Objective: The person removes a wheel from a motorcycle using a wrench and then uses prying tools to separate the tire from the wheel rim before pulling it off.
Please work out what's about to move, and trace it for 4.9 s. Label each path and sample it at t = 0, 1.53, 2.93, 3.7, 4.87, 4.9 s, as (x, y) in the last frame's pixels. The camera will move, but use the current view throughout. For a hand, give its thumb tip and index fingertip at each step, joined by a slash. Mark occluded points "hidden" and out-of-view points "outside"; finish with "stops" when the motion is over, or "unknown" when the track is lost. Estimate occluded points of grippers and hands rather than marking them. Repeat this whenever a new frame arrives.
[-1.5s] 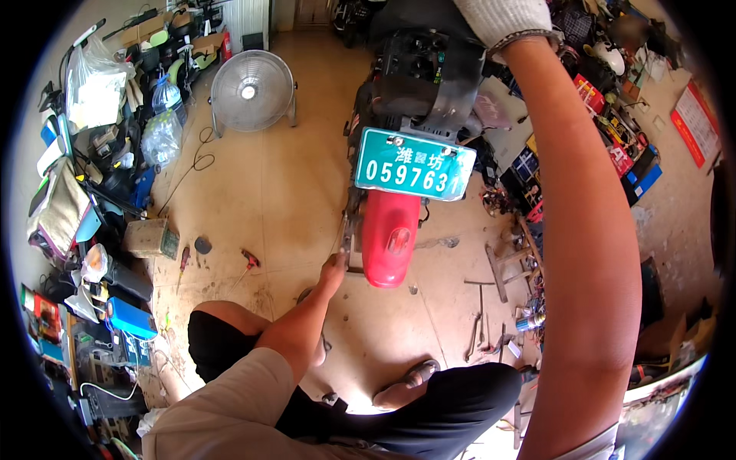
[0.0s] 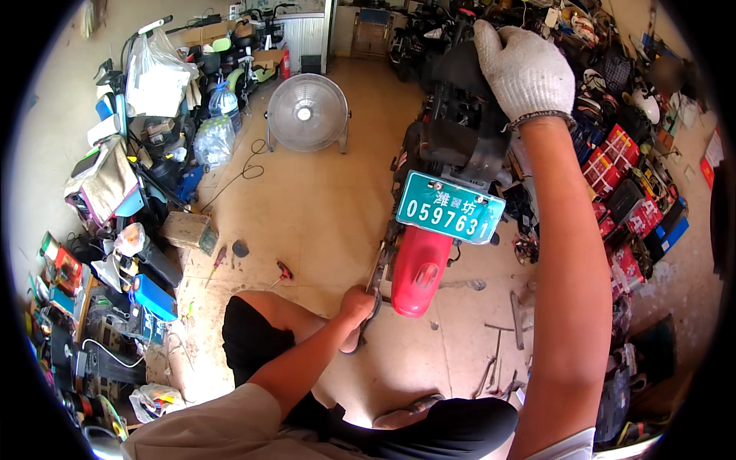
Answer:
silver wrench: (375, 269) (363, 289) (363, 285) hidden (263, 306) (264, 302)
left hand: (373, 285)/(371, 300) (355, 293)/(354, 314) (357, 303)/(351, 309) (387, 222)/(381, 221) (257, 323)/(253, 311) (259, 320)/(255, 308)
right hand: (483, 25)/(503, 48) (496, 33)/(520, 31) unknown

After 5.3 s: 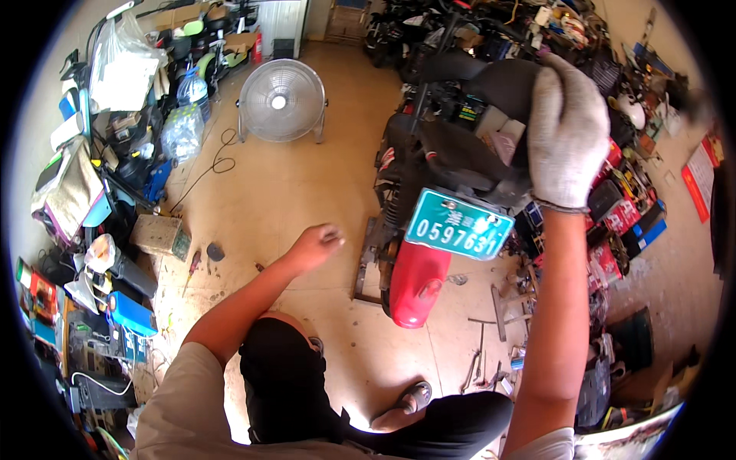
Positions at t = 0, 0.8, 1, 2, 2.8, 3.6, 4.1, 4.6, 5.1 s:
motorcycle wheel with black tire: (388, 287) (388, 287) (392, 285) (393, 274) (392, 278) (389, 304) (400, 321) (404, 332) (427, 332)
left hand: (344, 243)/(343, 236) (374, 307)/(375, 315) (380, 305)/(383, 314) (390, 290)/(401, 288) (390, 289)/(400, 294) (383, 323)/(397, 325) (386, 339)/(376, 337) (391, 351)/(387, 348) (392, 345)/(395, 311)
right hand: (547, 72)/(553, 60) (423, 318)/(440, 299) (421, 320)/(435, 297) (389, 300)/(418, 291) (394, 302)/(419, 293) (384, 332)/(404, 328) (413, 343)/(435, 332) (439, 345)/(446, 329) (450, 343)/(457, 325)

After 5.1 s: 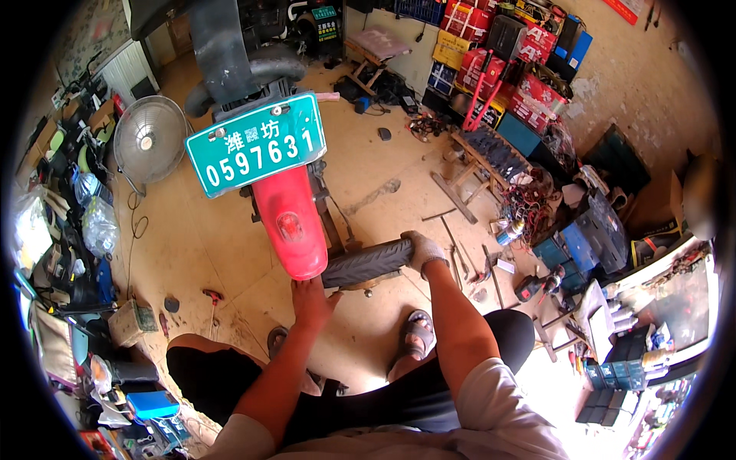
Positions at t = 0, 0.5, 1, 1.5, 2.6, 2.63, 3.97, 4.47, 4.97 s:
motorcycle wheel with black tire: (363, 263) (366, 248) (359, 236) (374, 235) (378, 228) (378, 228) (359, 234) (351, 216) (363, 214)
left hand: (340, 294)/(319, 260) (346, 282)/(325, 262) (342, 255)/(321, 243) (368, 252)/(347, 234) (367, 253)/(342, 231) (367, 254)/(341, 231) (337, 257)/(324, 226) (330, 248)/(323, 219) (330, 251)/(316, 225)
right hand: (407, 257)/(404, 236) (403, 217)/(394, 201) (461, 269)/(459, 257) (442, 368)/(449, 361) (457, 275)/(465, 268) (459, 275)/(466, 269) (506, 362)/(511, 362) (588, 365)/(588, 360) (577, 358)/(582, 353)

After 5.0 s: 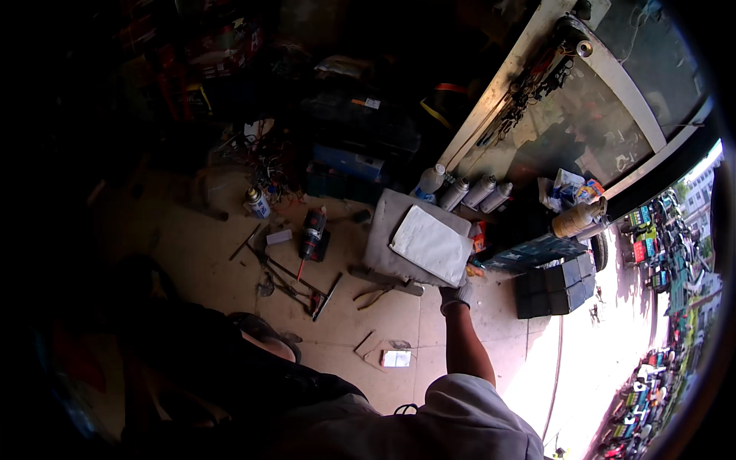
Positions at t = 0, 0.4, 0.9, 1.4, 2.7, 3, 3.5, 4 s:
motorcycle wheel with black tire: (144, 287) (144, 295) (144, 305) (144, 315) (143, 316) (148, 314) (144, 310) (141, 309)
grey padded stool with white notebook: (417, 242) (382, 237) (384, 243) (389, 244) (380, 239) (371, 238) stops
left hand: (142, 337)/(125, 324) (139, 339)/(123, 328) (141, 355)/(125, 346) (140, 359)/(124, 351) (144, 346)/(127, 341) (146, 351)/(128, 346) (148, 341)/(130, 337) (152, 339)/(132, 334)
right hand: (450, 271)/(455, 261) (410, 269)/(409, 265) (438, 262)/(444, 257) (442, 267)/(449, 264) (425, 275)/(428, 270) (385, 310)/(387, 305) (333, 324)/(333, 320) (271, 276)/(271, 272)

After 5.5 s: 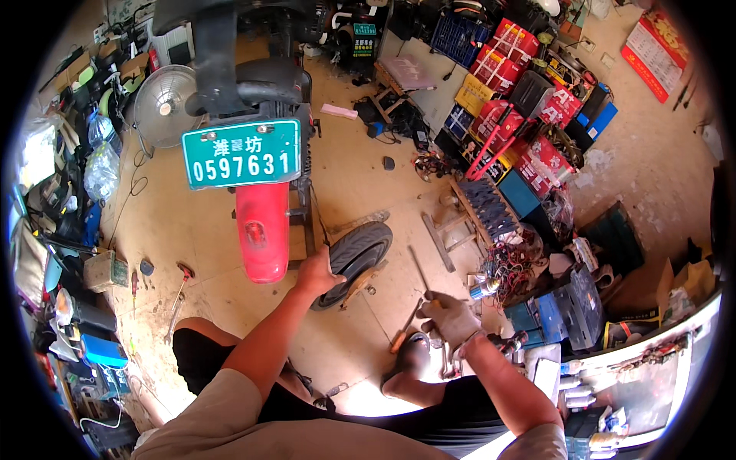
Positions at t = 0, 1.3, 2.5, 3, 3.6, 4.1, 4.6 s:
motorcycle wheel with black tire: (351, 264) (358, 262) (362, 260) (361, 252) (368, 247) (365, 252) (362, 255)
pry tool with yellow handle: (423, 283) (380, 276) (362, 287) (346, 278) (334, 276) (331, 292) (322, 301)
left hand: (344, 279)/(328, 254) (346, 268)/(339, 242) (352, 264)/(346, 228) (348, 265)/(336, 220) (350, 255)/(339, 211) (345, 263)/(337, 220) (344, 268)/(337, 226)
right hand: (426, 305)/(425, 296) (404, 301)/(396, 285) (360, 307)/(366, 310) (337, 299)/(345, 307) (320, 298)/(320, 299) (374, 281)/(357, 286) (371, 288)/(367, 288)

